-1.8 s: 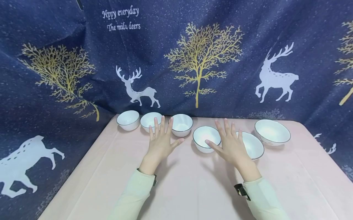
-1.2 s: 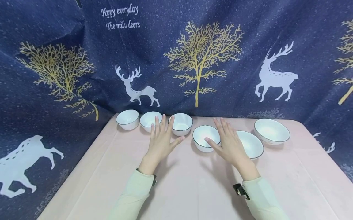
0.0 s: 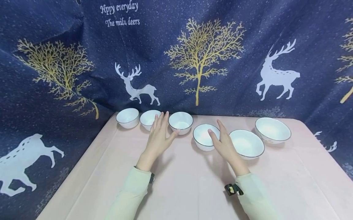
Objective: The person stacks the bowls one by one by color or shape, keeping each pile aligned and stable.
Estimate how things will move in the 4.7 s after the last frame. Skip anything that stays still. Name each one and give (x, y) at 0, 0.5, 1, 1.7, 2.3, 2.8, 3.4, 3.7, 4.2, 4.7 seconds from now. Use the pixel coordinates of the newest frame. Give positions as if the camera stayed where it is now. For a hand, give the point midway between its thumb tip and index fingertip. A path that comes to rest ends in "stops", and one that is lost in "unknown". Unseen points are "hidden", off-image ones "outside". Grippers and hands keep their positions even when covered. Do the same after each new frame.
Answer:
small white bowl with dark rim: (206, 137) (206, 137) (206, 137) (206, 137) (206, 137) (207, 137) (206, 137) (205, 136) (202, 138) (198, 140)
right hand: (214, 125) (216, 125) (217, 126) (218, 132) (218, 135) (217, 137) (217, 138) (217, 136) (216, 136) (212, 137)

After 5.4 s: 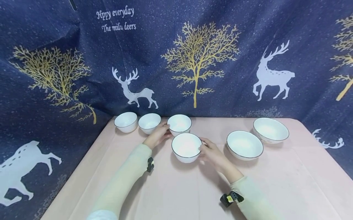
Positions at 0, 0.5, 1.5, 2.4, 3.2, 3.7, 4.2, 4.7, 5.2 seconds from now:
small white bowl with dark rim: (186, 148) (180, 152) (172, 159) stops
right hand: (199, 144) (191, 148) (184, 152) (183, 154) (183, 155) (183, 155) (182, 155) stops

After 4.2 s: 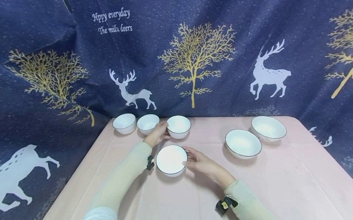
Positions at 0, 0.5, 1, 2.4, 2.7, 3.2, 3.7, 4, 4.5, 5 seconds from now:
small white bowl with dark rim: (172, 161) (172, 161) (172, 161) hidden (171, 161) (172, 164) (172, 168) (172, 169) (172, 172) (172, 173)
small white bowl with dark rim: (179, 127) (177, 127) (176, 125) (165, 125) (164, 130) (166, 141) (168, 146) (169, 147) (170, 152) (171, 154)
left hand: (167, 124) (165, 124) (165, 123) (152, 125) (151, 129) (152, 140) (154, 143) (155, 145) (156, 148) (157, 149)

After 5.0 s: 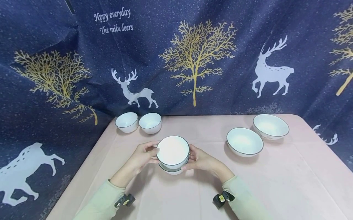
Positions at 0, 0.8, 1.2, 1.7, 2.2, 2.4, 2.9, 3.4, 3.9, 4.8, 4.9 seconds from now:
left hand: (159, 147) (159, 148) (159, 149) (159, 150) (158, 151) (158, 151) (157, 150) (153, 144) (144, 135) (138, 124) (138, 124)

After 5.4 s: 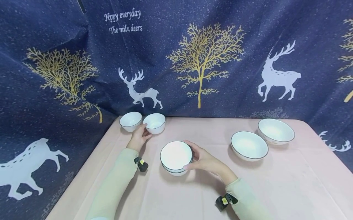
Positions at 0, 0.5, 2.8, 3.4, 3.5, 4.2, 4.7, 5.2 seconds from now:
small white bowl with dark rim: (154, 123) (154, 123) hidden (168, 130) (168, 132) (172, 143) (175, 146) (176, 150)

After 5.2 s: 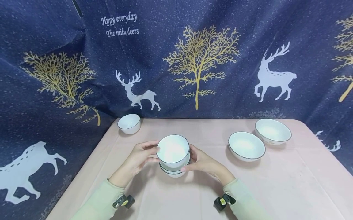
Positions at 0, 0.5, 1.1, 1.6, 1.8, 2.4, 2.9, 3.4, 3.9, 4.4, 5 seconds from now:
left hand: (159, 146) (160, 147) (160, 147) (160, 147) (160, 148) (159, 148) (157, 148) (153, 143) (136, 134) (122, 127) (115, 126)

